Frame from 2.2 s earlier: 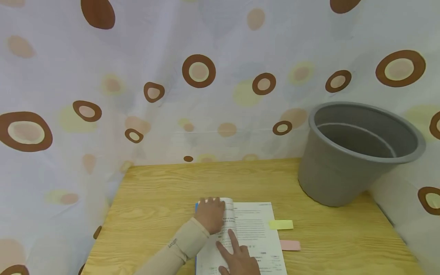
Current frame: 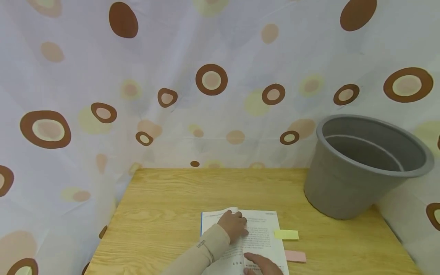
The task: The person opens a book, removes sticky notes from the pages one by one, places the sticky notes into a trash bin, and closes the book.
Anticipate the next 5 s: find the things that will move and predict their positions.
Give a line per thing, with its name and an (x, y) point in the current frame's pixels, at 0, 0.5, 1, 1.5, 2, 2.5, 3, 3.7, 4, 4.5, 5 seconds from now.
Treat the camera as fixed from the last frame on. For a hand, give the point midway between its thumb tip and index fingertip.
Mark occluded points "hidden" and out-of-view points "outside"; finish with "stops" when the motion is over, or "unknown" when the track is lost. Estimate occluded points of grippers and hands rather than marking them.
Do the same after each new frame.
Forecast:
narrow yellow sticky note: (287, 235) (287, 235) (287, 235) (287, 235) (286, 234) (286, 235) (287, 235) (287, 233) (287, 233) (297, 227) (296, 219)
right hand: (247, 257) (291, 220) (291, 223) (294, 227) (294, 227) (295, 228) (296, 228) (298, 227) (299, 227) (308, 226) (307, 217)

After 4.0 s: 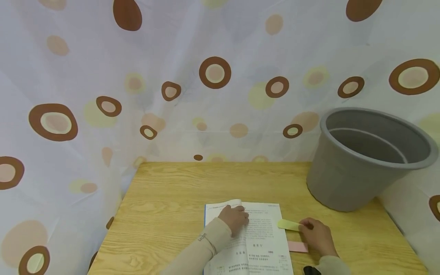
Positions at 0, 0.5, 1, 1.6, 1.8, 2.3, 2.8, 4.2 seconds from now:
narrow yellow sticky note: (289, 225) (299, 220) (299, 212) (336, 175) (372, 151) (387, 149) hidden hidden
right hand: (301, 220) (310, 219) (310, 210) (351, 180) (388, 159) (401, 157) (399, 154) (360, 183)

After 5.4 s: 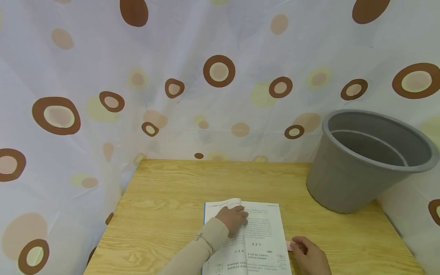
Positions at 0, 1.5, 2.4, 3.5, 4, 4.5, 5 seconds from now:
right hand: (293, 236) (281, 240) (241, 246) (226, 260) stops

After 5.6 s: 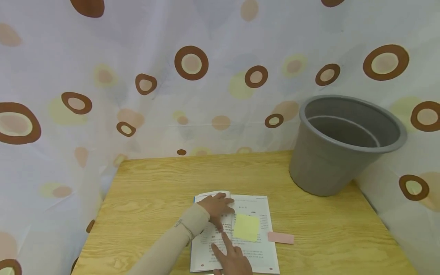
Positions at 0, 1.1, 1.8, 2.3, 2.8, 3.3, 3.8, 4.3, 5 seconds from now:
right hand: (217, 253) (247, 233) (255, 222) (253, 220) (253, 221) (254, 217) (255, 215) (258, 216) (263, 213)

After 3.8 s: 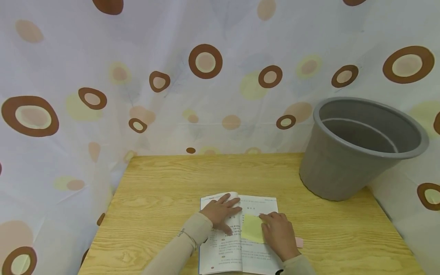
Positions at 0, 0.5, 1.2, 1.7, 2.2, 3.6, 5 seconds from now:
square yellow sticky note: (254, 228) (255, 229) (257, 227) (267, 218) (276, 199) (372, 142) hidden
right hand: (264, 216) (267, 218) (272, 215) (282, 209) (291, 195) (394, 140) (400, 139)

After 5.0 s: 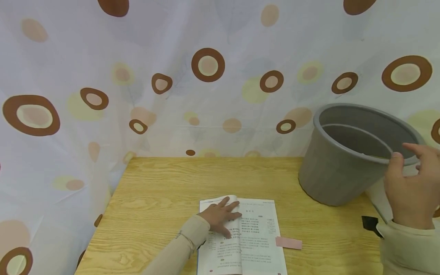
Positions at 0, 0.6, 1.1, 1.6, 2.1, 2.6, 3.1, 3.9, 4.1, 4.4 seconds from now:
narrow pink sticky note: (289, 243) (289, 243) (289, 243) (282, 242) (282, 242) (282, 242) (281, 241) (287, 230) (292, 221) (313, 205)
right hand: (398, 146) (328, 187) (288, 232) (284, 240) (284, 241) (285, 241) (284, 238) (291, 226) (295, 217) (319, 202)

